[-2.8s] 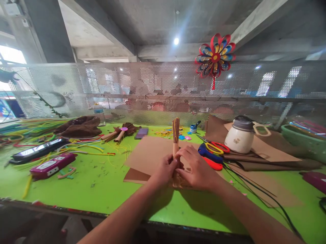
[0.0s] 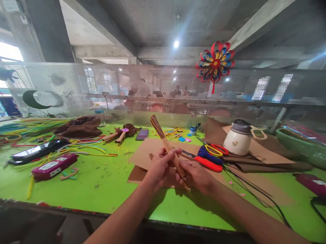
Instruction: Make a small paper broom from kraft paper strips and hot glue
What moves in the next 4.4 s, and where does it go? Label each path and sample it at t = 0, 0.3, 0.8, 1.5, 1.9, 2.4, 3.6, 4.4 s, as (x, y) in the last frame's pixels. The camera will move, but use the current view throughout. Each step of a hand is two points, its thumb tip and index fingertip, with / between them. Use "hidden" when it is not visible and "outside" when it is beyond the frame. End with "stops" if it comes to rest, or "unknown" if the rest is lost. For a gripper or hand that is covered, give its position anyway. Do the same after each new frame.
small kraft paper broom: (171, 152) (171, 150) (170, 147) (172, 146) (171, 148) (161, 147) (161, 150) (161, 149)
orange utility knife: (206, 163) (206, 163) (206, 163) (206, 163) (206, 163) (206, 163) (206, 163) (201, 154)
left hand: (176, 151)/(176, 150) (177, 151)/(175, 149) (175, 151)/(177, 149) (178, 152)/(179, 154) (173, 149)/(173, 150) (162, 145)/(160, 146) (165, 151)/(166, 150) (164, 150)/(164, 151)
right hand: (178, 161)/(175, 173) (179, 159)/(178, 174) (180, 158)/(176, 168) (181, 157)/(176, 167) (181, 157)/(179, 169) (168, 216)/(158, 209) (209, 148)/(209, 150) (207, 158)/(209, 160)

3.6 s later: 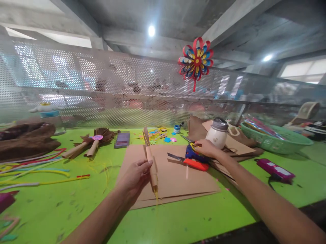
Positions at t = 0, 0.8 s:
right hand: (196, 149)/(196, 151) (197, 161)/(199, 163)

